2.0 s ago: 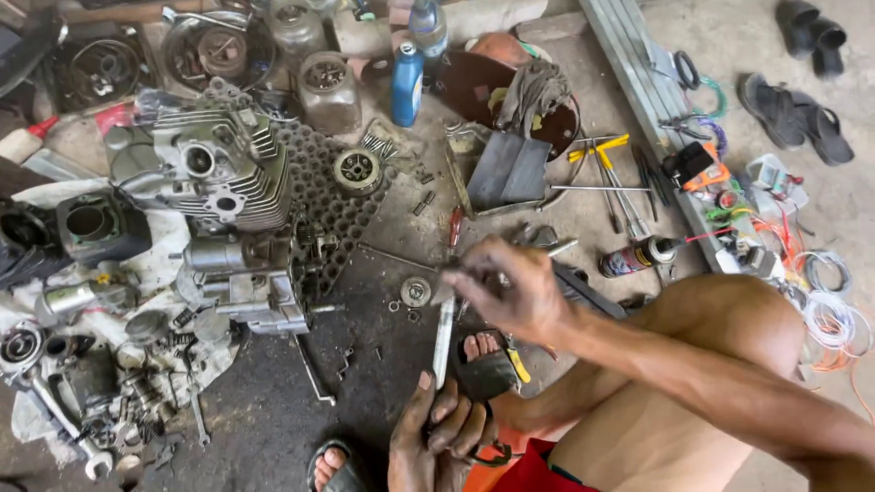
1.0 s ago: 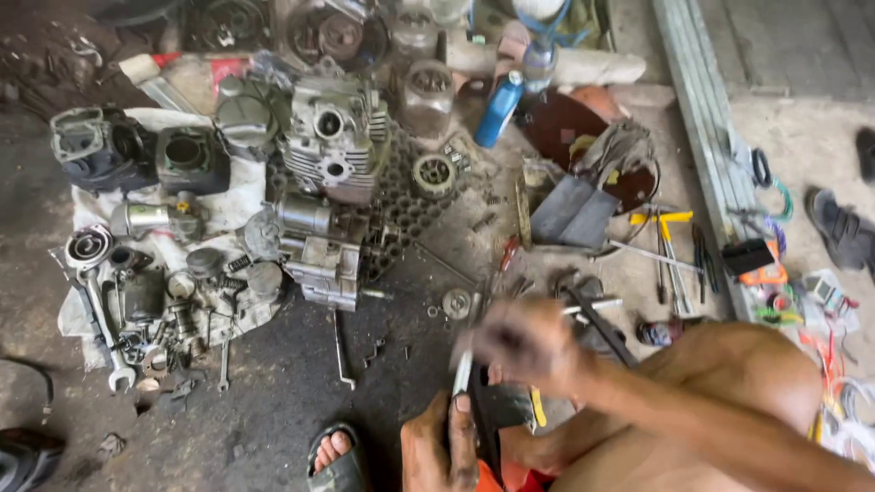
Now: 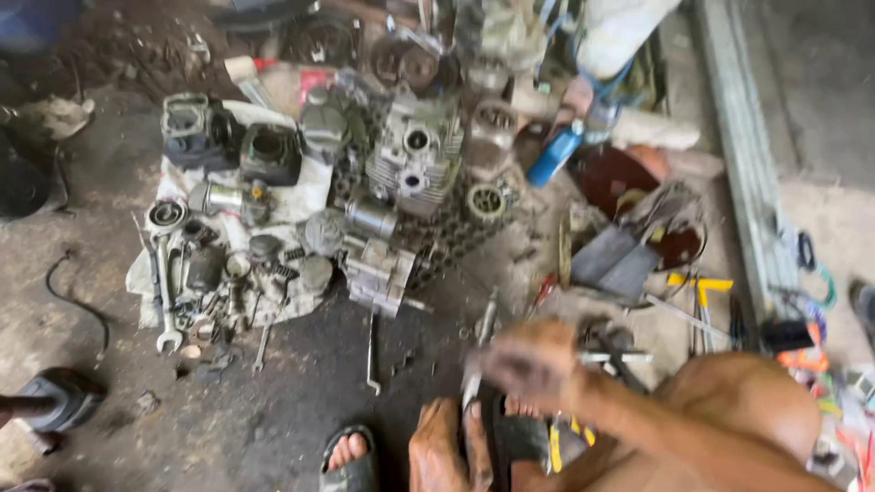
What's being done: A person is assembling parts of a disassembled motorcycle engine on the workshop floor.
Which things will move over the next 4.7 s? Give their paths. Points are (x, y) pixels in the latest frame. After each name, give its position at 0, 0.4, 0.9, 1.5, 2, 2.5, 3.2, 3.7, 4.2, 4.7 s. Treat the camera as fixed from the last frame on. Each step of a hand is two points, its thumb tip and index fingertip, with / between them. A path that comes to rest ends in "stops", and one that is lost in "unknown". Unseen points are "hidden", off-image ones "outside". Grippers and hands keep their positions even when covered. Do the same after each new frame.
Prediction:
silver gear shift shaft with spring: (474, 374) (470, 368) (460, 343) (457, 329) (475, 337) (486, 345) (666, 419) (644, 389) (597, 374) (618, 375)
small piece of dark sandpaper: (477, 361) (516, 307) (555, 251) (475, 304) (469, 356) (487, 349) (668, 400) (680, 356) (633, 381) (610, 382)
left hand: (472, 407)/(468, 426) (467, 405)/(457, 430) (460, 403)/(436, 383) (445, 372)/(463, 410) (455, 374)/(472, 411) (465, 387)/(481, 429) (631, 444)/(626, 491) (612, 412)/(601, 459) (567, 398)/(571, 432) (591, 396)/(594, 439)
right hand: (475, 361)/(488, 341) (490, 306)/(503, 311) (521, 240)/(522, 231) (505, 307)/(493, 312) (479, 358)/(468, 345) (501, 355)/(488, 349) (676, 419)/(662, 405) (696, 363)/(683, 357) (648, 387)/(626, 375) (620, 390)/(605, 373)

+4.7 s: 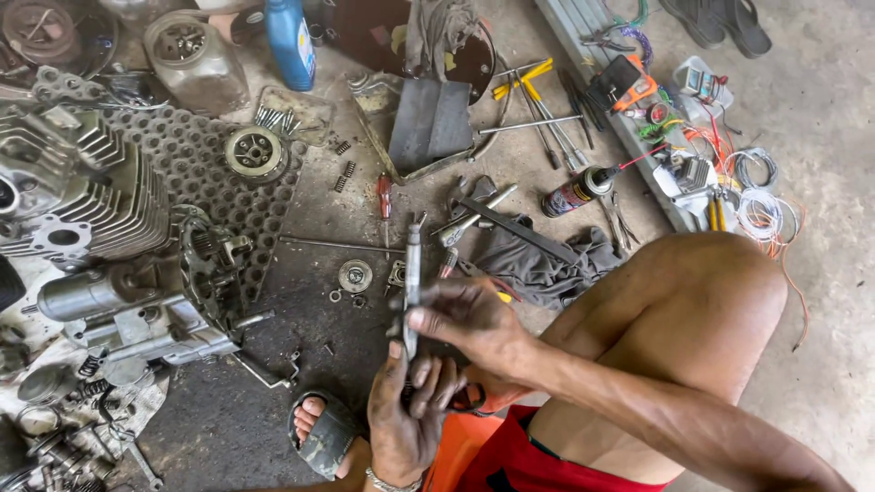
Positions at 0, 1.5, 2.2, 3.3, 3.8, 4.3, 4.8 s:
silver gear shift shaft with spring: (412, 301) (366, 327) (349, 316) (367, 330) (351, 326) (360, 330) (367, 329)
small piece of dark sandpaper: (401, 321) (353, 293) (326, 346) (350, 299) (334, 358) (335, 292) (353, 272)
left hand: (393, 347)/(419, 385) (346, 373)/(389, 401) (374, 388)/(349, 367) (348, 379)/(381, 392) (339, 373)/(362, 406) (349, 389)/(375, 391) (349, 369)/(373, 410)
right hand: (409, 325)/(395, 312) (354, 299)/(348, 288) (335, 357)/(344, 355) (348, 311)/(346, 305) (339, 371)/(330, 362) (335, 302)/(330, 303) (365, 286)/(360, 279)

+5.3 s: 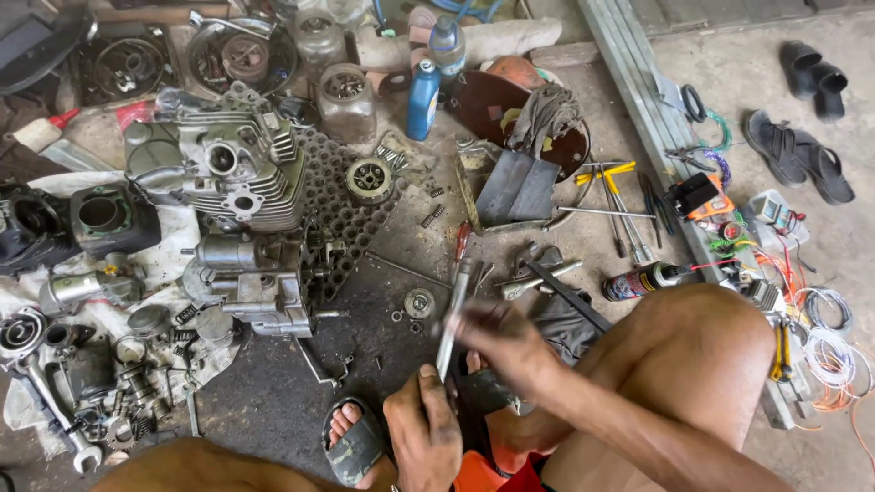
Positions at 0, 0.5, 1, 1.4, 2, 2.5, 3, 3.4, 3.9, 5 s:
silver gear shift shaft with spring: (450, 328) (446, 326) (416, 318) (354, 352) (353, 387) (328, 413) (310, 404) (314, 403) (327, 407) (339, 404)
small piece of dark sandpaper: (443, 324) (424, 358) (421, 284) (339, 395) (355, 350) (325, 370) (310, 376) (311, 370) (318, 374) (332, 365)
left hand: (432, 374)/(444, 386) (421, 372)/(434, 407) (394, 361)/(420, 377) (358, 421)/(375, 427) (352, 427)/(365, 454) (341, 439)/(345, 460) (330, 442)/(320, 471) (338, 431)/(326, 460) (339, 426)/(322, 446) (342, 428)/(329, 449)
right hand: (447, 329)/(445, 326) (432, 364)/(417, 360) (420, 293)/(415, 301) (353, 400)/(341, 405) (361, 351)/(355, 361) (336, 370)/(367, 373) (313, 384)/(318, 339) (315, 385)/(310, 330) (331, 399)/(315, 319) (347, 382)/(329, 313)

